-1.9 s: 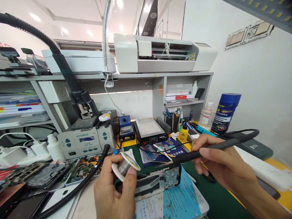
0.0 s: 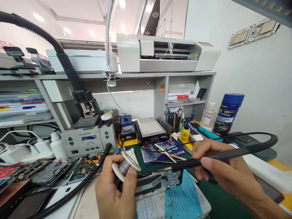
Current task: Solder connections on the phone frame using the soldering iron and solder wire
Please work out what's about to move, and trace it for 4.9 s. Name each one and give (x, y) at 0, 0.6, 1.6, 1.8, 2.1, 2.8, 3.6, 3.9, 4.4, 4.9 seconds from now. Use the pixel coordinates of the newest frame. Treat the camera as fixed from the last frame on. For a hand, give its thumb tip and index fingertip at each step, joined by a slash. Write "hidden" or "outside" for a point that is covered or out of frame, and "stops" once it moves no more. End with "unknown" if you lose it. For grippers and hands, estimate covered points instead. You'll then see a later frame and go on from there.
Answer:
black soldering iron: (203, 161) (203, 160) (202, 159) (202, 159) (203, 158) (203, 160) (203, 161) (204, 162) (211, 174) (216, 181)
right hand: (200, 156)/(195, 159) (199, 156)/(195, 159) (198, 154)/(194, 158) (198, 153)/(193, 157) (201, 154)/(196, 157) (198, 154)/(194, 159) (199, 155)/(196, 160) (200, 158)/(196, 162) (204, 169)/(203, 174) (208, 178)/(206, 184)

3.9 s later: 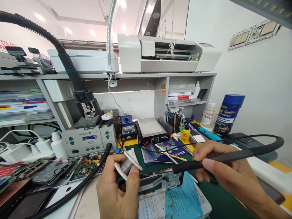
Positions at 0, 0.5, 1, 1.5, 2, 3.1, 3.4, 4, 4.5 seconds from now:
black soldering iron: (205, 162) (212, 174) (217, 181) (217, 181) (217, 182) (216, 182) (216, 182) (199, 162) (190, 164)
left hand: (133, 162)/(130, 165) (132, 163)/(130, 165) (133, 162)/(130, 165) (134, 160)/(130, 165) (134, 161)/(130, 164) (134, 162)/(130, 164) (133, 161)/(129, 163) (133, 161)/(130, 163) (135, 154)/(128, 159)
right hand: (201, 158)/(196, 162) (205, 170)/(204, 175) (209, 178)/(207, 184) (207, 179)/(205, 185) (208, 179)/(206, 186) (208, 180)/(208, 188) (208, 179)/(208, 186) (177, 155)/(170, 149) (172, 158)/(164, 158)

